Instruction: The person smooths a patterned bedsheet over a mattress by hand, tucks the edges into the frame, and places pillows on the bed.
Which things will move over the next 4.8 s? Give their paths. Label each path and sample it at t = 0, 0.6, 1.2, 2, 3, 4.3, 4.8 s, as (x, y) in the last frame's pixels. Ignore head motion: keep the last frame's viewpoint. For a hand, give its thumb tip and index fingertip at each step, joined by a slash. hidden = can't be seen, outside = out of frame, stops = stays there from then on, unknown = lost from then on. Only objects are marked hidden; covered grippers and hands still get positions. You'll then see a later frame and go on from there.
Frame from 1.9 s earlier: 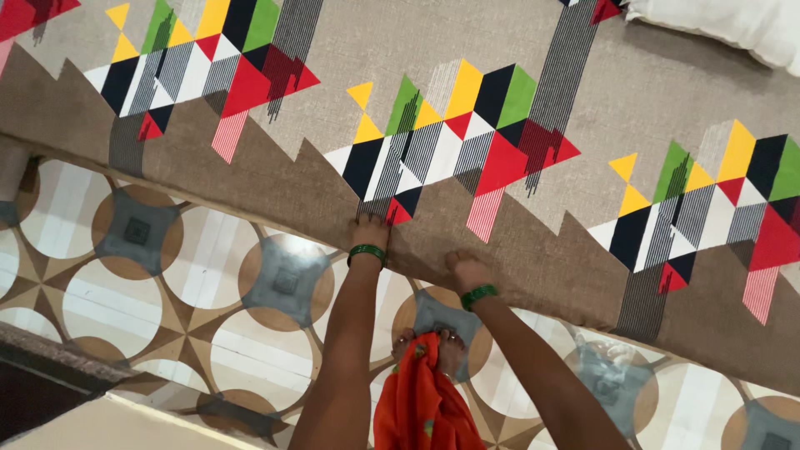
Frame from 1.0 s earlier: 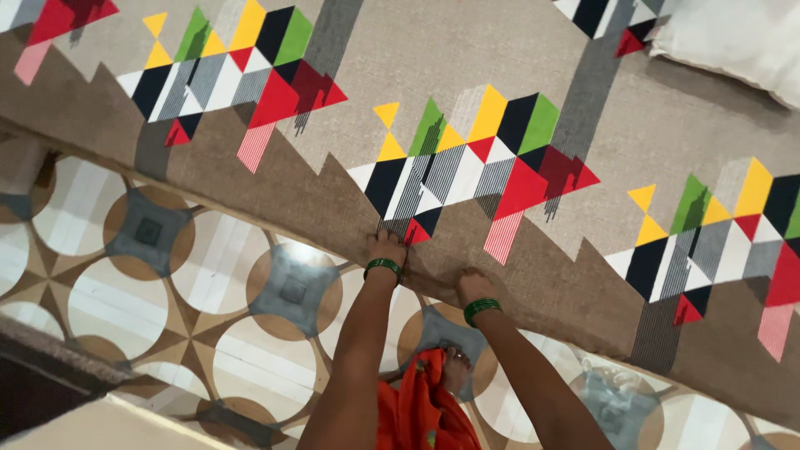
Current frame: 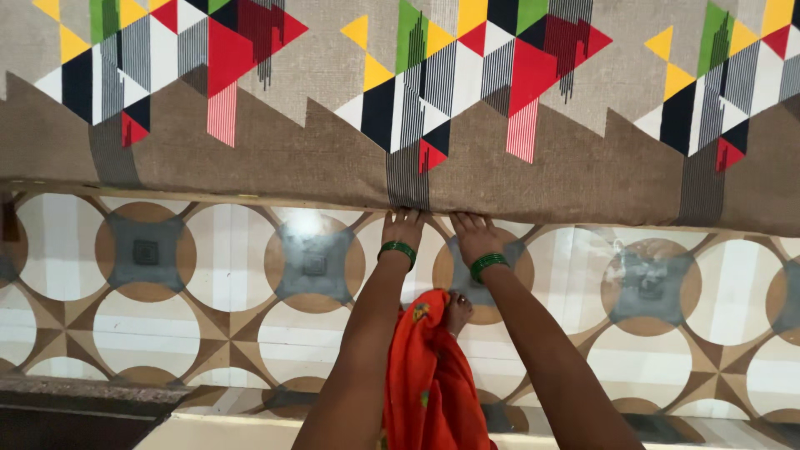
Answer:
patterned bedsheet: (412, 106) (418, 105) (415, 103) (433, 107) (422, 104) (381, 119) (342, 108)
left hand: (417, 227)/(423, 211) (422, 230)/(426, 214) (427, 229)/(427, 218) (428, 226)/(424, 209) (432, 232)/(435, 214) (360, 267)/(366, 227) (340, 226)/(344, 203)
right hand: (463, 235)/(455, 210) (460, 241)/(452, 214) (463, 247)/(458, 220) (496, 246)/(491, 219) (455, 244)/(447, 218) (413, 266)/(405, 232) (393, 245)/(384, 209)

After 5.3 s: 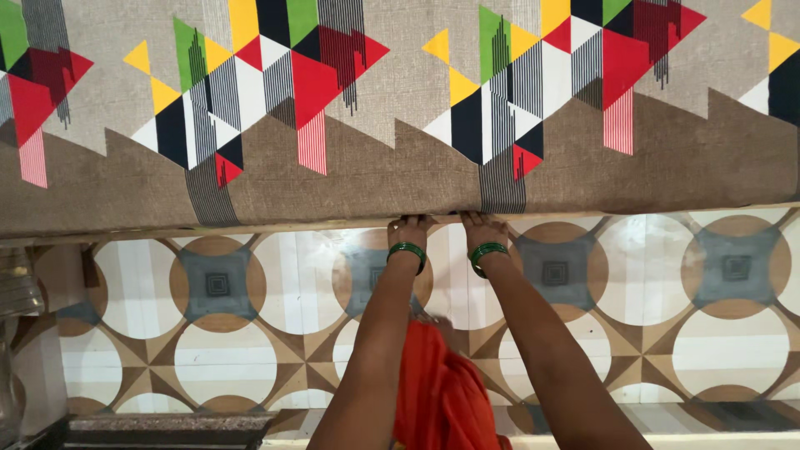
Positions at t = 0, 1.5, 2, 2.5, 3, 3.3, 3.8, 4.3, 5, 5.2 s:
patterned bedsheet: (400, 109) (370, 113) (369, 107) (363, 110) (359, 113) (348, 107) (339, 113) stops
left hand: (418, 239)/(426, 213) (370, 226)/(374, 216) (367, 233)/(372, 210) (349, 244)/(366, 219) (350, 245)/(362, 215) (338, 228)/(343, 203) (340, 211)/(341, 183) (331, 219)/(335, 193) (328, 231)/(331, 211) (331, 229)/(335, 223)
right hand: (473, 235)/(463, 208) (420, 235)/(402, 207) (411, 237)/(405, 212) (395, 238)/(386, 210) (398, 240)/(388, 211) (384, 231)/(377, 215) (368, 213)/(363, 169) (364, 234)/(353, 198) (368, 241)/(349, 219) (364, 254)/(348, 223)

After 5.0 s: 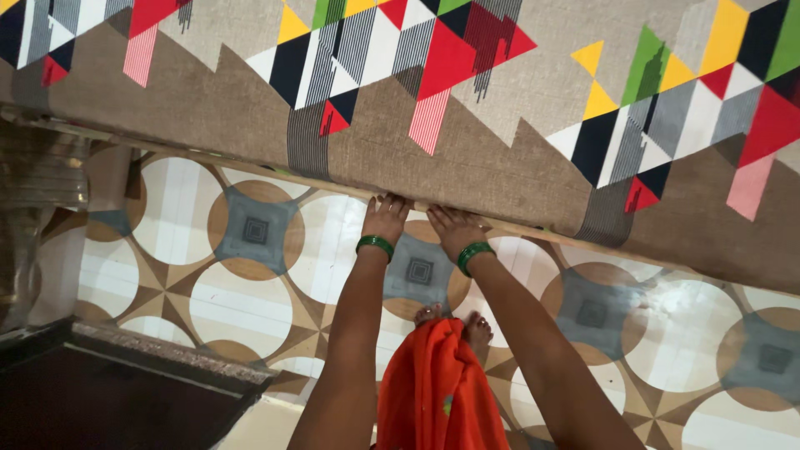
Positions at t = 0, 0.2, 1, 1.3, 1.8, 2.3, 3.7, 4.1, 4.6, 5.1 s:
patterned bedsheet: (450, 110) (449, 107) (462, 95) (456, 89) (452, 93) (465, 78) (394, 83) (382, 81) (386, 86) (366, 89)
left hand: (401, 215)/(409, 196) (403, 213)/(407, 209) (408, 208)/(408, 191) (403, 215)/(408, 202) (409, 195)/(393, 144) (407, 196)/(394, 146) (375, 203)/(397, 173) (376, 198)/(392, 167) (343, 177)/(364, 144) (347, 194)/(350, 146)
right hand: (442, 235)/(428, 209) (436, 248)/(426, 213) (439, 249)/(432, 213) (461, 210)/(458, 189) (443, 215)/(443, 174) (461, 212)/(444, 182) (423, 188)/(425, 157) (392, 192)/(399, 157) (392, 211)/(387, 173) (363, 191)/(368, 154)

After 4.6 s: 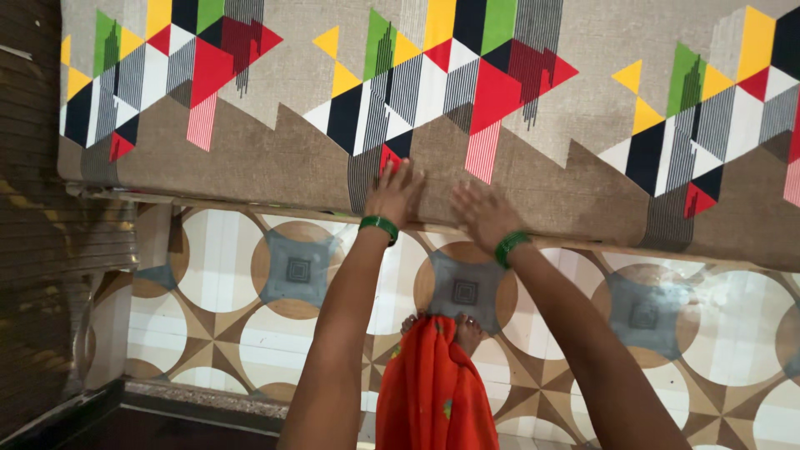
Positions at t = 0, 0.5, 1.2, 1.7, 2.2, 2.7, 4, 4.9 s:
patterned bedsheet: (444, 115) (426, 120) (426, 125) (429, 127) (428, 123) (433, 117) (405, 102) (392, 100)
left hand: (406, 206)/(424, 172) (412, 223)/(411, 176) (406, 240)/(414, 219) (411, 245)/(417, 230) (404, 247)/(415, 222) (361, 212)/(370, 183) (348, 209)/(363, 186) (339, 214)/(347, 181)
right hand: (459, 235)/(450, 198) (429, 218)/(430, 181) (464, 260)/(448, 231) (449, 257)/(441, 227) (440, 245)/(442, 218) (440, 192)/(449, 150) (394, 192)/(403, 159) (371, 227)/(364, 199)

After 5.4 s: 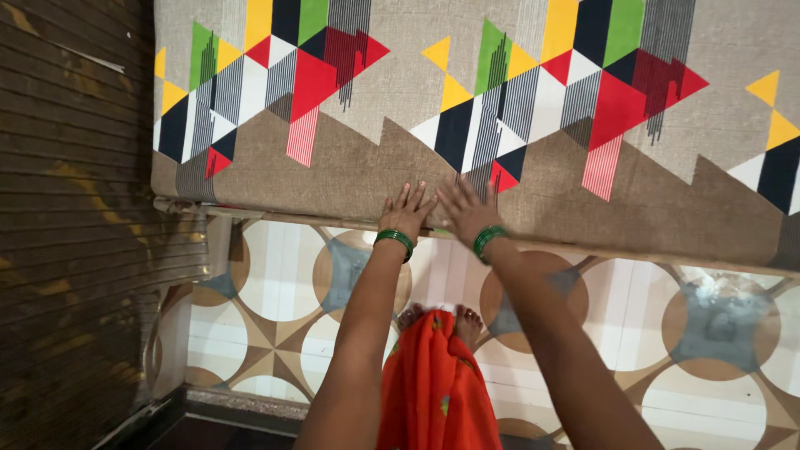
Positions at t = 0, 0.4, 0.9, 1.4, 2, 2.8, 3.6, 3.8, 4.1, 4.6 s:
patterned bedsheet: (488, 122) (490, 120) (494, 119) (490, 122) (490, 122) (483, 121) (488, 123) (481, 129) (470, 128) (467, 112)
left hand: (428, 233)/(436, 198) (412, 242)/(428, 211) (427, 248)/(429, 234) (428, 247)/(432, 235) (424, 253)/(432, 233) (406, 252)/(415, 233) (411, 249)/(416, 238) (402, 219)/(404, 194) (402, 204)/(372, 155) (400, 189)/(354, 141)
right hand: (444, 224)/(439, 191) (441, 260)/(434, 227) (446, 274)/(442, 234) (449, 268)/(439, 243) (452, 258)/(444, 230) (438, 266)/(424, 234) (426, 259)/(422, 238) (449, 216)/(459, 183) (470, 185)/(493, 155) (399, 215)/(403, 178)

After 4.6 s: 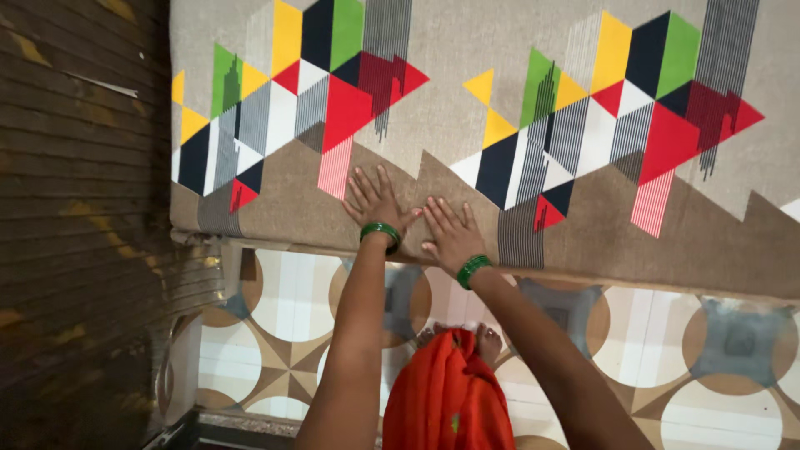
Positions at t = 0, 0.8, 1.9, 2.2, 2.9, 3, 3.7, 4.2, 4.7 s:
patterned bedsheet: (494, 135) (496, 91) (445, 66) (435, 66) (405, 62) (401, 60) (393, 49) (386, 45) (405, 41)
left hand: (422, 213)/(375, 164) (433, 210)/(387, 163) (424, 200)/(385, 165) (420, 194)/(388, 164) (321, 170)/(262, 156) (324, 173)/(266, 159) (325, 177)/(268, 163) (329, 175)/(275, 160) (339, 175)/(283, 161)
right hand: (423, 241)/(426, 202) (411, 157)/(421, 121) (333, 142)/(335, 106) (328, 161)/(317, 126) (319, 129)/(324, 91) (297, 141)/(299, 104) (324, 87)/(340, 51) (255, 142)/(244, 108) (346, 61)/(367, 26)

